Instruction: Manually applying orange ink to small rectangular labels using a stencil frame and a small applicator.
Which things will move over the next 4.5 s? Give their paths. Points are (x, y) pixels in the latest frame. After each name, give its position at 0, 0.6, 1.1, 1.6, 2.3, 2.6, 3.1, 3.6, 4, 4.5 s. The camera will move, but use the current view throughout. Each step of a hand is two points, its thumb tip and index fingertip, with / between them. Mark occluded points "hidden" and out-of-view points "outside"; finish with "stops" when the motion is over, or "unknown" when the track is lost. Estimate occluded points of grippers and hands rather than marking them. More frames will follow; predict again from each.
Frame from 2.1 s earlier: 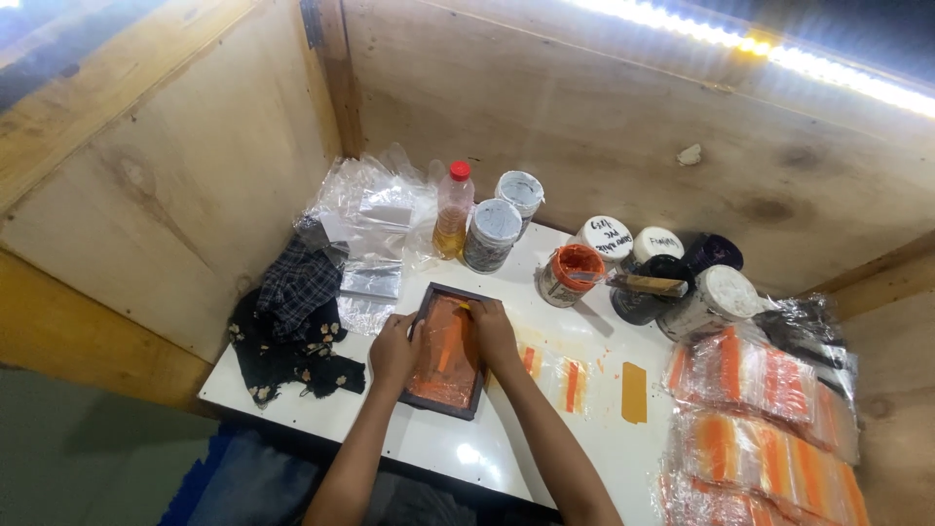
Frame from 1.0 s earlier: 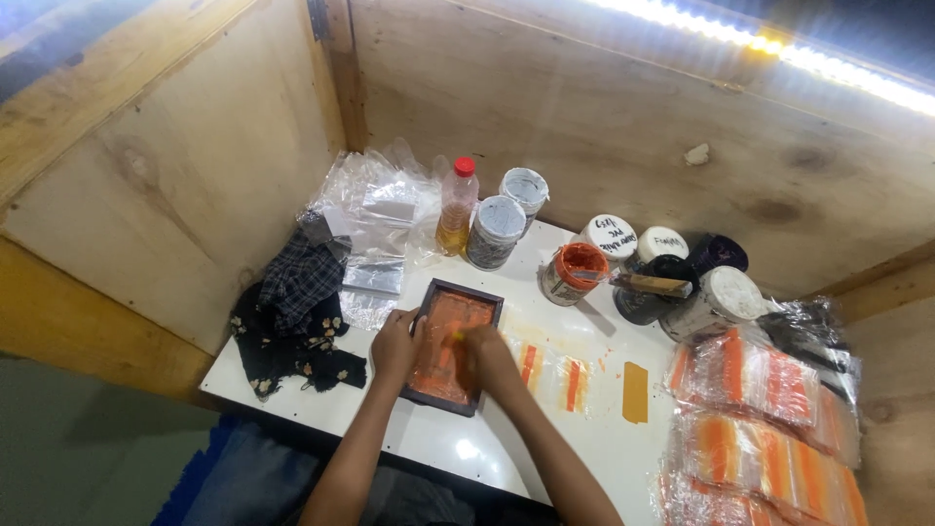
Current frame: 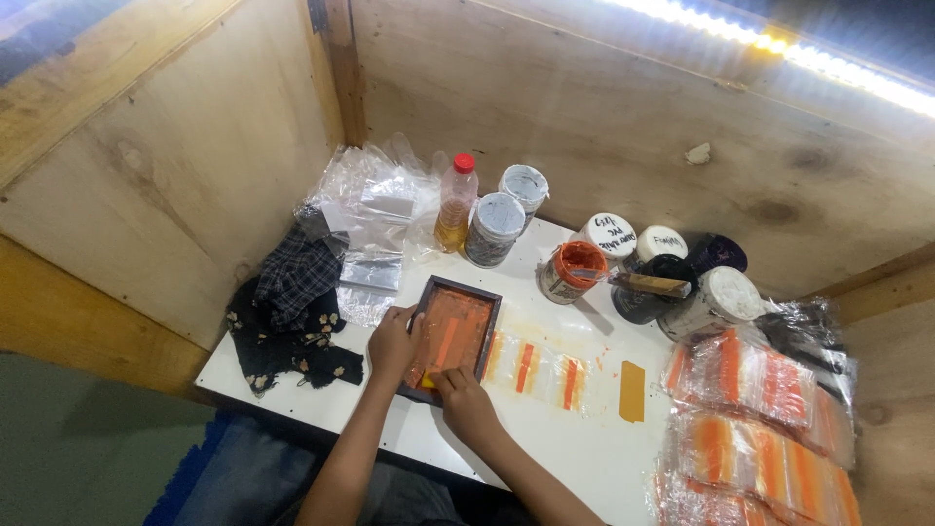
small yellow squeegee: (430, 380) (435, 372) (448, 327) (459, 298) (437, 362) (444, 360) (461, 306) (435, 363) (444, 356) (450, 295)
left hand: (420, 314)/(415, 307) (420, 316)/(417, 310) (422, 316)/(416, 310) (422, 317)/(416, 311) (421, 317)/(417, 310) (421, 317)/(417, 310) (421, 316)/(417, 310) (421, 317)/(418, 310) (420, 316)/(416, 311) (426, 294)/(431, 286)
right hand: (443, 392)/(432, 371) (442, 386)/(438, 374) (455, 333)/(456, 328) (465, 304)/(467, 298) (443, 376)/(443, 370) (441, 371)/(442, 364) (468, 319)/(463, 311) (446, 382)/(441, 361) (441, 376)/(437, 365) (456, 300)/(451, 294)

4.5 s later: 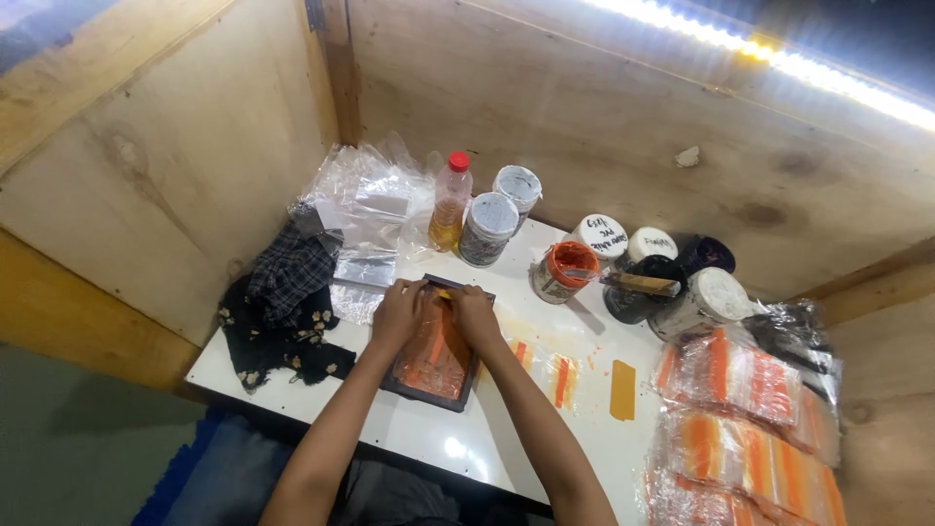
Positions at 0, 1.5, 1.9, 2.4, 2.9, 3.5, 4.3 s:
small yellow squeegee: (444, 294) (466, 306) (459, 333) (437, 359) (449, 310) (432, 372) (462, 315)
right hand: (450, 299)/(445, 293) (475, 311)/(475, 307) (466, 341)/(466, 338) (439, 383)/(437, 366) (456, 319)/(454, 309) (448, 386)/(437, 372) (471, 324)/(468, 315)

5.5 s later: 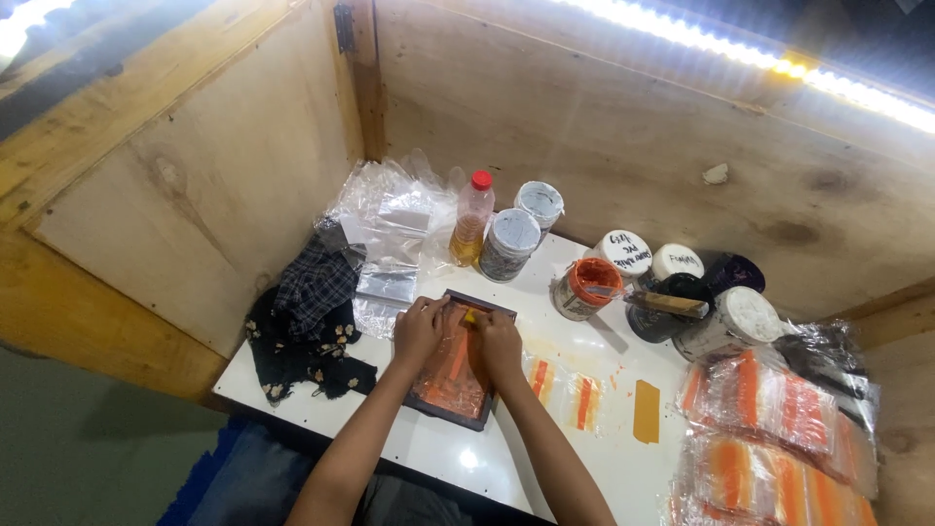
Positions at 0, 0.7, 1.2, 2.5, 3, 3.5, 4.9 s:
small yellow squeegee: (470, 317) (448, 383) (485, 322) (461, 323) (444, 376) (477, 342) (464, 310)
right hand: (476, 324)/(476, 317) (445, 395)/(441, 381) (491, 329)/(489, 319) (470, 331)/(465, 317) (456, 390)/(447, 376) (481, 355)/(479, 349) (474, 322)/(470, 312)

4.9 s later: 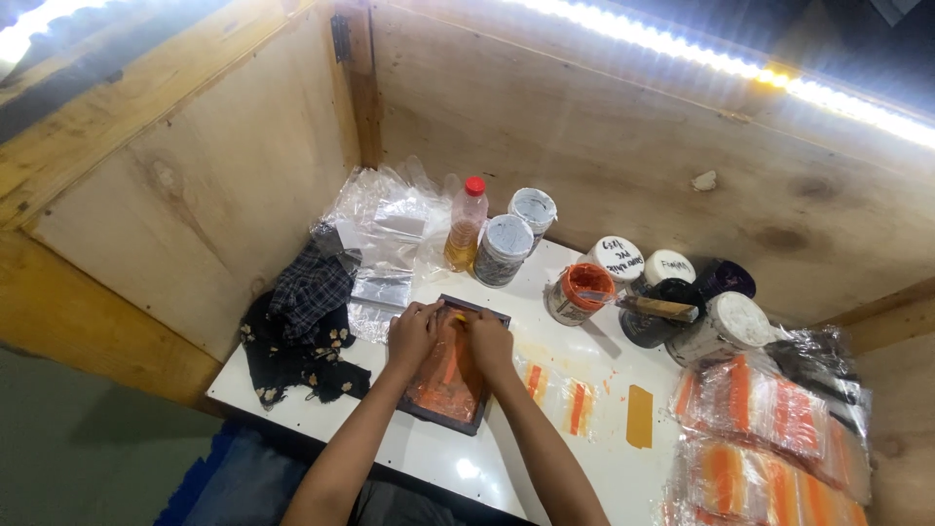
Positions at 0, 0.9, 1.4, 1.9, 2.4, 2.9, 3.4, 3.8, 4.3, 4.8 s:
small yellow squeegee: (460, 316) (437, 391) (469, 319) (438, 383) (476, 334) (472, 354) (455, 401) (467, 324) (450, 363) (457, 366)
right hand: (470, 328)/(466, 318) (437, 405)/(438, 390) (471, 330)/(473, 319) (449, 397)/(441, 379) (473, 342)/(473, 335) (479, 362)/(474, 353) (451, 413)/(458, 402) (477, 335)/(471, 325) (458, 377)/(453, 361) (456, 379)/(450, 371)

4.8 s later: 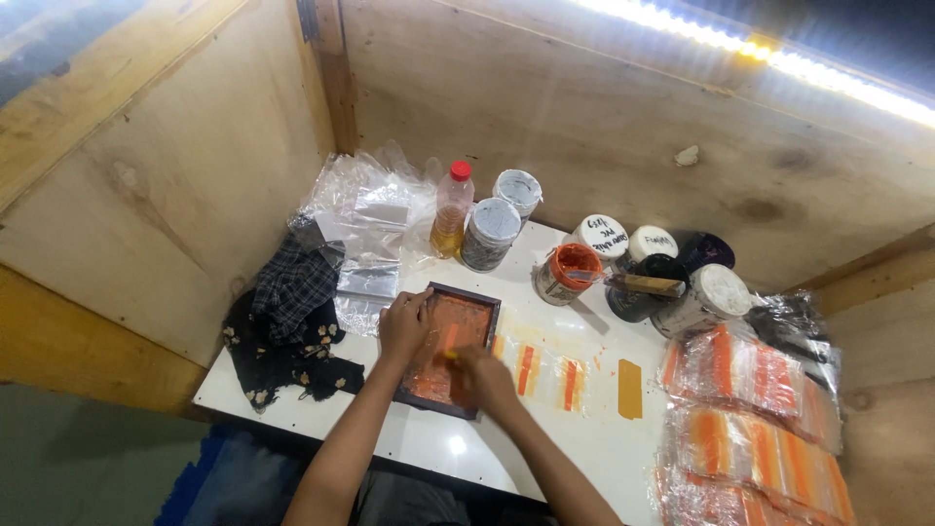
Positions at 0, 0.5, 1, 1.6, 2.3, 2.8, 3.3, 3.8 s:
small yellow squeegee: (450, 354) (460, 326) (444, 383) (449, 303) (429, 374) (457, 303) (445, 346) (453, 332)
left hand: (421, 308)/(432, 293) (419, 308)/(430, 293) (421, 306)/(429, 289) (419, 306)/(430, 291) (420, 307)/(428, 290) (400, 350)/(422, 306) (399, 349)/(420, 306) (391, 361)/(416, 308)
right hand: (450, 367)/(443, 360) (466, 336)/(465, 323) (443, 396)/(448, 381) (459, 327)/(452, 305) (433, 389)/(432, 371) (463, 316)/(459, 305) (446, 366)/(444, 346) (449, 338)/(432, 338)

